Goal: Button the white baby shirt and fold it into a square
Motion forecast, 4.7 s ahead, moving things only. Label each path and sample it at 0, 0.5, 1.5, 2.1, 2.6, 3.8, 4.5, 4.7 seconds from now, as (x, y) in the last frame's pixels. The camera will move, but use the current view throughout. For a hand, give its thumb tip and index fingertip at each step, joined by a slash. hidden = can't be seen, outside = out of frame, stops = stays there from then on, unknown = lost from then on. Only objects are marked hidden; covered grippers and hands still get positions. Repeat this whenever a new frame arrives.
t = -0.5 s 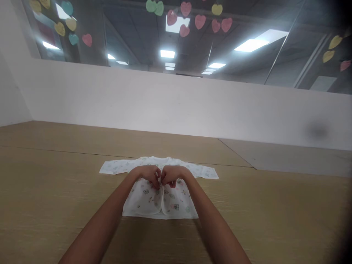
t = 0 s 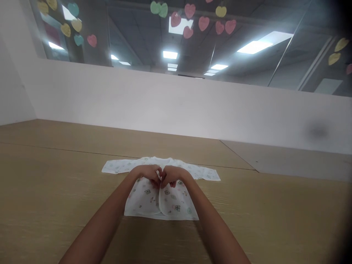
white patterned baby shirt: (161, 188) (162, 188) (161, 186) (161, 186) (161, 163) (161, 178) (156, 177) (156, 180)
left hand: (160, 186)/(163, 178) (161, 187)/(163, 178) (157, 188)/(155, 174) (133, 163)/(135, 160) (134, 141)/(134, 140) (115, 168)/(112, 162) (108, 168)/(103, 168) (108, 166)/(106, 168)
right hand: (162, 189)/(163, 187) (163, 190)/(163, 187) (163, 187)/(167, 184) (198, 170)/(196, 168) (202, 148)/(203, 151) (220, 180)/(219, 175) (168, 166)/(161, 164) (154, 174)/(151, 167)

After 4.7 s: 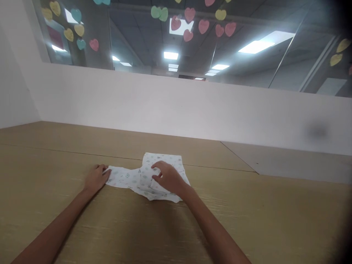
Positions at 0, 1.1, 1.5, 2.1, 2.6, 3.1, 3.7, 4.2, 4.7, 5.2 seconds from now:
white patterned baby shirt: (156, 182) (163, 178) (163, 178) (162, 174) (161, 178) (162, 189) (159, 181) (159, 181) (158, 185) (159, 186)
left hand: (110, 169)/(108, 170) (141, 176)/(146, 179) (135, 186)/(141, 186) (142, 178)/(143, 185) (142, 185)/(142, 183) (144, 183)/(147, 179) (138, 170)/(138, 166) (136, 174)/(138, 172) stops
right hand: (155, 177)/(151, 170) (191, 179)/(193, 180) (189, 194)/(187, 193) (192, 181)/(181, 177) (183, 187)/(185, 187) (190, 181)/(198, 183) (179, 171)/(180, 171) (179, 173)/(178, 169) (180, 173)/(179, 172) (180, 174)/(178, 172)

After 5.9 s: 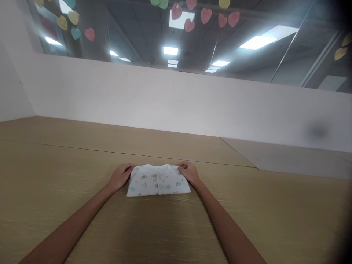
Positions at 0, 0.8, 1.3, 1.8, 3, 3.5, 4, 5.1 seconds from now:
white patterned baby shirt: (158, 180) (158, 180) (158, 181) (158, 178) (140, 202) (143, 201) (152, 199) (153, 191)
left hand: (134, 166)/(138, 169) (135, 167)/(138, 169) (135, 167)/(138, 168) (138, 161)/(138, 162) (147, 152)/(146, 155) (131, 165)/(124, 162) (133, 159)/(129, 157) (118, 155)/(111, 158)
right hand: (180, 168)/(178, 167) (180, 168)/(178, 167) (180, 168)/(178, 167) (183, 162)/(180, 162) (172, 179)/(178, 179) (186, 193)/(188, 187) (193, 178)/(191, 174) (210, 174)/(209, 171)

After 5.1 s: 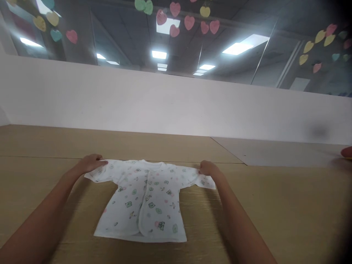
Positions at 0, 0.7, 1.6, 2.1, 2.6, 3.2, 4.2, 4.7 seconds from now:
white patterned baby shirt: (146, 197) (153, 195) stops
left hand: (107, 162)/(99, 165) (136, 161)/(136, 161) (154, 170)/(155, 171) (155, 169)/(156, 170) (155, 168)/(156, 170) (156, 179)/(160, 171) stops
right hand: (203, 173)/(201, 171) (196, 155)/(193, 155) (160, 170)/(159, 171) (161, 170)/(159, 170) (161, 171)/(157, 167) (161, 172)/(159, 173) (160, 181)/(160, 180) (160, 180)/(160, 174)

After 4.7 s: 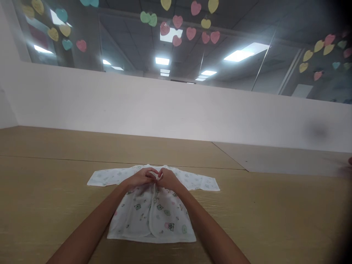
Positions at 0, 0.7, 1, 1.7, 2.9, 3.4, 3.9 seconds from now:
left hand: (156, 181)/(159, 175) (152, 200)/(156, 196) (152, 199)/(157, 195) (155, 198)/(159, 187) (155, 174)/(158, 173) stops
right hand: (159, 184)/(159, 178) (157, 203)/(157, 201) (157, 203)/(159, 202) (158, 203)/(160, 200) (162, 172)/(162, 176) (160, 173)/(161, 176) (159, 174)/(160, 176)

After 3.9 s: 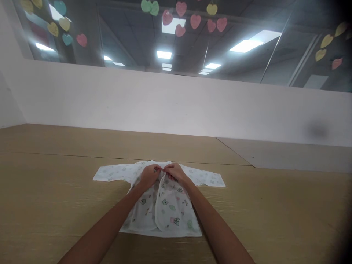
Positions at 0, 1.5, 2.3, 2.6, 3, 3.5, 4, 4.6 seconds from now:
left hand: (160, 169)/(162, 170) (159, 168)/(161, 169) (159, 168)/(161, 170) (159, 167)/(161, 169) (154, 171)/(157, 169) (157, 178)/(163, 180) (158, 181)/(162, 183) (162, 179)/(161, 175)
right hand: (164, 170)/(164, 173) (164, 169)/(165, 173) (163, 172)/(162, 171) (163, 170)/(162, 171) (165, 170)/(164, 171) (165, 181)/(166, 184) (166, 181)/(164, 183) (163, 183)/(165, 184)

